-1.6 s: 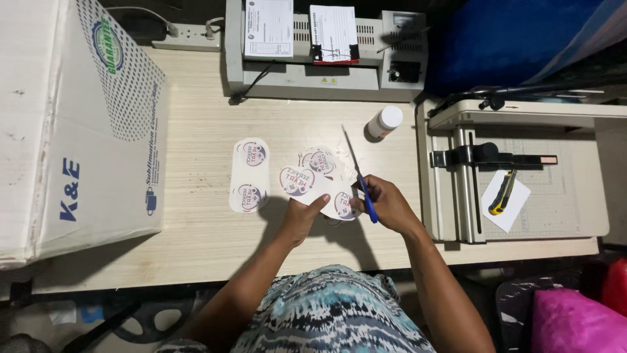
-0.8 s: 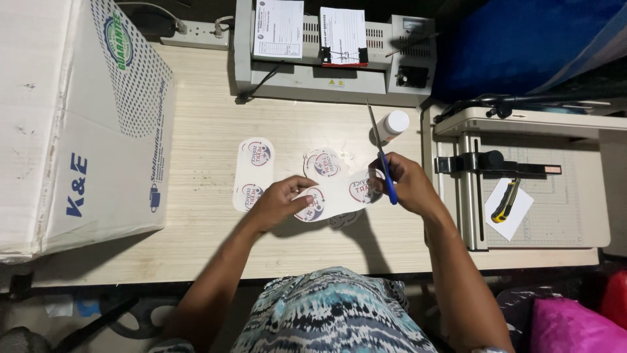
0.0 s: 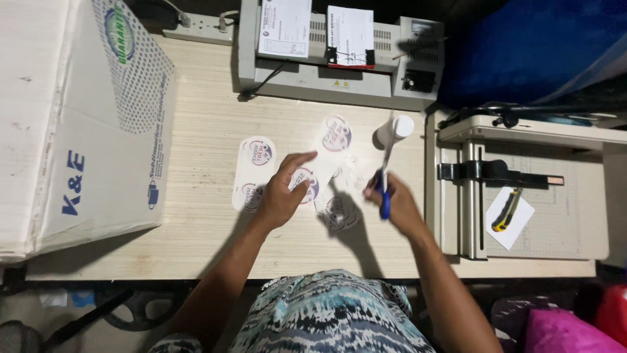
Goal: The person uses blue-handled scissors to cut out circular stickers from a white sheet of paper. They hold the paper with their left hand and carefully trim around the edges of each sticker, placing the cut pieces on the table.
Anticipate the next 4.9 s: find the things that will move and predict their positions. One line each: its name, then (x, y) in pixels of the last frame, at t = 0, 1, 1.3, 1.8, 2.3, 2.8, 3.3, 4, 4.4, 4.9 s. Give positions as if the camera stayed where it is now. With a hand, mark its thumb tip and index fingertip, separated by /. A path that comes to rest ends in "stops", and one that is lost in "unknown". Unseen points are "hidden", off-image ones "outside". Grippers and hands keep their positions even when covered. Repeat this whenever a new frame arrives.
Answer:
blue-handled scissors: (384, 176) (338, 204) (357, 190) (390, 151) (344, 204) (341, 202) (343, 200) (351, 202) (356, 204) (355, 212)
white printed sticker strip: (321, 160) (329, 140) (328, 146) (342, 159) (332, 135) (334, 134) (333, 133) (338, 140) (341, 145) (343, 153)
left hand: (308, 185)/(316, 154) (320, 175)/(318, 136) (319, 182)/(318, 141) (326, 192)/(333, 160) (319, 169)/(322, 134) (322, 170)/(325, 135) (321, 170)/(323, 134) (320, 175)/(330, 134) (319, 179)/(334, 138) (316, 175)/(336, 143)
right hand: (364, 190)/(370, 187) (324, 229)/(325, 222) (336, 209)/(335, 206) (361, 169)/(366, 166) (329, 230)/(332, 222) (327, 228)/(328, 220) (332, 226)/(335, 223) (347, 230)/(351, 230) (356, 230)/(364, 233) (352, 239)/(360, 241)

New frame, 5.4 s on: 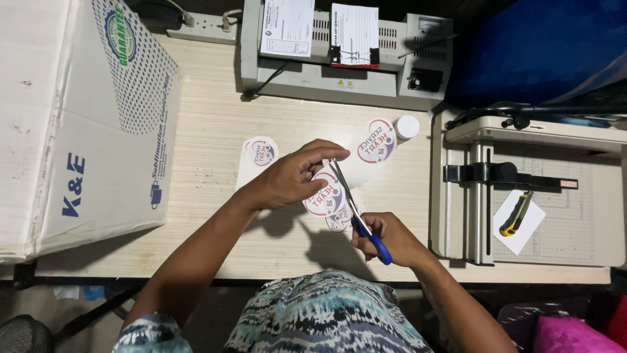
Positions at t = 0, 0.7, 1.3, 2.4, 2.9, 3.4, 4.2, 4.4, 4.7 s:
blue-handled scissors: (356, 214) (364, 220) (375, 218) (379, 183) (363, 184) (350, 165) (339, 203) stops
white printed sticker strip: (353, 167) (350, 184) (352, 197) (350, 196) (340, 200) (334, 198) (329, 156) stops
round logo sticker: (322, 195) (316, 202) (312, 210) (288, 162) (303, 140) stops
left hand: (324, 188)/(348, 155) (319, 196)/(353, 172) (315, 207)/(351, 189) (285, 160)/(281, 141) (319, 170)/(321, 156) (329, 204)/(327, 187) (326, 169)/(326, 168) stops
right hand: (351, 244)/(358, 243) (371, 249)/(374, 247) (387, 243)/(393, 240) (357, 199)/(357, 198) (350, 201)/(354, 200) (340, 194)/(344, 183) (323, 227)/(325, 222) (323, 226)/(326, 225) (334, 227)/(335, 226)

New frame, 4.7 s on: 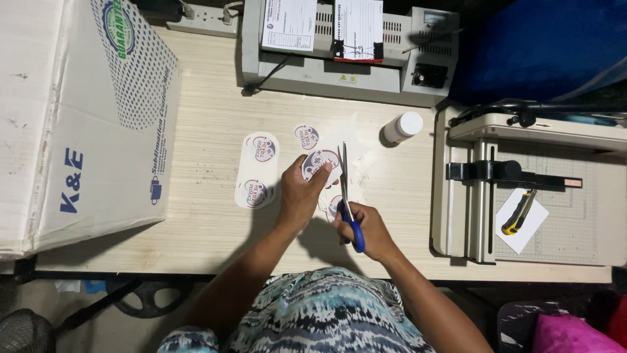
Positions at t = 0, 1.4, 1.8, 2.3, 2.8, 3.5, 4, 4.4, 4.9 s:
blue-handled scissors: (347, 200) (363, 204) (344, 208) (349, 202) (353, 198) (362, 205) (370, 206) (382, 200) (372, 202)
white printed sticker strip: (334, 153) (350, 155) (352, 161) (358, 169) (363, 173) (362, 178) hidden hidden hidden
round logo sticker: hidden (323, 158) (322, 163) (329, 167) (332, 169) (333, 171) (309, 140) (306, 132) (306, 132)
left hand: (330, 165)/(328, 163) (324, 160)/(328, 157) (330, 166)/(333, 175) (336, 173)/(335, 183) (341, 176)/(338, 185) (342, 180)/(337, 188) (311, 152)/(305, 153) (314, 162)/(310, 147) (334, 186)/(318, 165)
right hand: (337, 224)/(338, 224) (357, 231)/(360, 232) (331, 235)/(337, 237) (337, 229)/(339, 229) (346, 226)/(346, 227) (355, 226)/(360, 232) (357, 221)/(361, 228) (363, 212)/(371, 215) (357, 215)/(363, 217)

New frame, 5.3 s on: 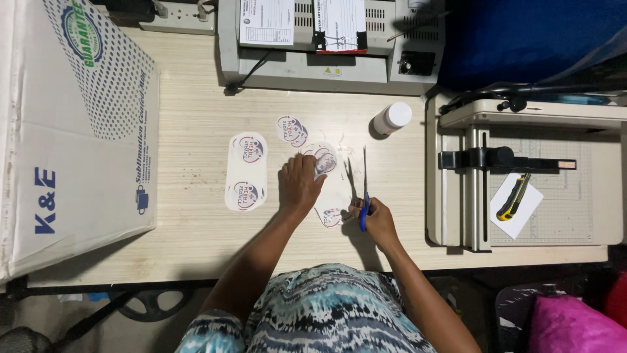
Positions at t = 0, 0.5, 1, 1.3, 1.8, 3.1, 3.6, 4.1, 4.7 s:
blue-handled scissors: (365, 193) (372, 186) (388, 164) (396, 155) (338, 204) (346, 196) (353, 197) (349, 193) (359, 196)
white printed sticker strip: (327, 183) (328, 164) (325, 173) (335, 180) (323, 125) (337, 133) (345, 140) (356, 155) (355, 162)
left hand: (324, 177)/(314, 163) (323, 166)/(319, 161) (305, 167)/(304, 157) (312, 187)/(310, 178) (306, 154)/(299, 145) (316, 158)/(310, 146) (318, 159)/(312, 137) (328, 172)/(323, 146) (324, 177)/(315, 153)
right hand: (350, 207)/(358, 211) (352, 199)/(358, 200) (359, 181)/(360, 178) (369, 178)/(373, 169) (322, 231)/(325, 227) (337, 221)/(343, 225) (347, 224)/(352, 227) (338, 223)/(344, 222) (357, 224)/(365, 227)

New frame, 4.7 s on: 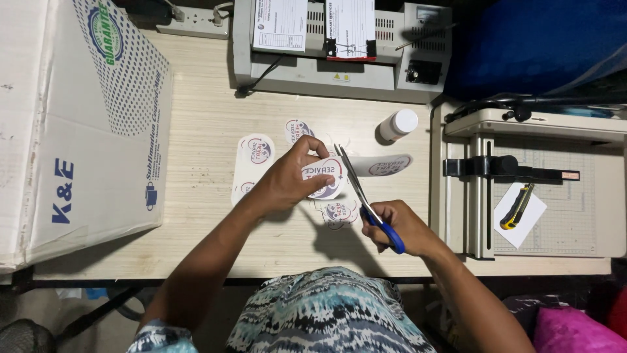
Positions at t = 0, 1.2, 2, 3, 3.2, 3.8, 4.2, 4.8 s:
blue-handled scissors: (364, 201) (357, 194) (379, 196) (391, 159) (373, 185) (345, 193) (347, 191) (359, 192)
white printed sticker strip: (362, 167) (345, 179) (348, 171) (338, 165) (328, 146) (340, 139) (339, 139) (350, 142)
round logo sticker: (322, 178) (292, 143) stops
left hand: (332, 181)/(323, 156) (294, 145)/(284, 128) (338, 157)/(336, 158) (330, 175)/(326, 165) (324, 156)/(323, 153) (335, 155)/(334, 155) stops
right hand: (362, 228)/(370, 232) (349, 210)/(356, 217) (363, 207)/(367, 214) (365, 176)/(373, 171) (354, 200)/(356, 199) (327, 218)/(330, 214) (337, 218)/(336, 219) (349, 218)/(355, 221)

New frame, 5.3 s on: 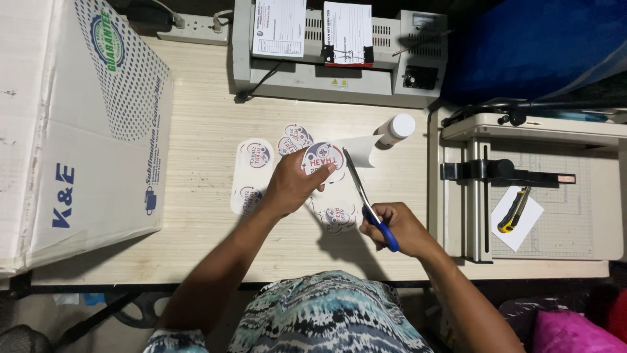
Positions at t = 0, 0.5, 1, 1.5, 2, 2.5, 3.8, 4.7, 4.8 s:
blue-handled scissors: (366, 202) (363, 200) (369, 203) (367, 209) (348, 206) (375, 196) (381, 187) stops
white printed sticker strip: (354, 153) (363, 163) (364, 172) (353, 178) hidden hidden hidden hidden hidden
round logo sticker: (323, 163) (330, 172) (329, 176) (325, 180) (308, 173) (293, 146) (307, 146) stops
left hand: (334, 165)/(330, 163) (341, 180)/(337, 175) (338, 184)/(334, 174) (329, 192)/(325, 189) (313, 180)/(310, 172) (297, 156)/(288, 135) (324, 211)/(323, 191) (340, 172)/(333, 171) (340, 170)/(336, 171)
right hand: (360, 228)/(366, 232) (353, 227)/(359, 227) (366, 229)/(374, 233) (366, 233)/(375, 236) (349, 224)/(352, 228) (360, 212)/(370, 214) (376, 204)/(390, 202) stops

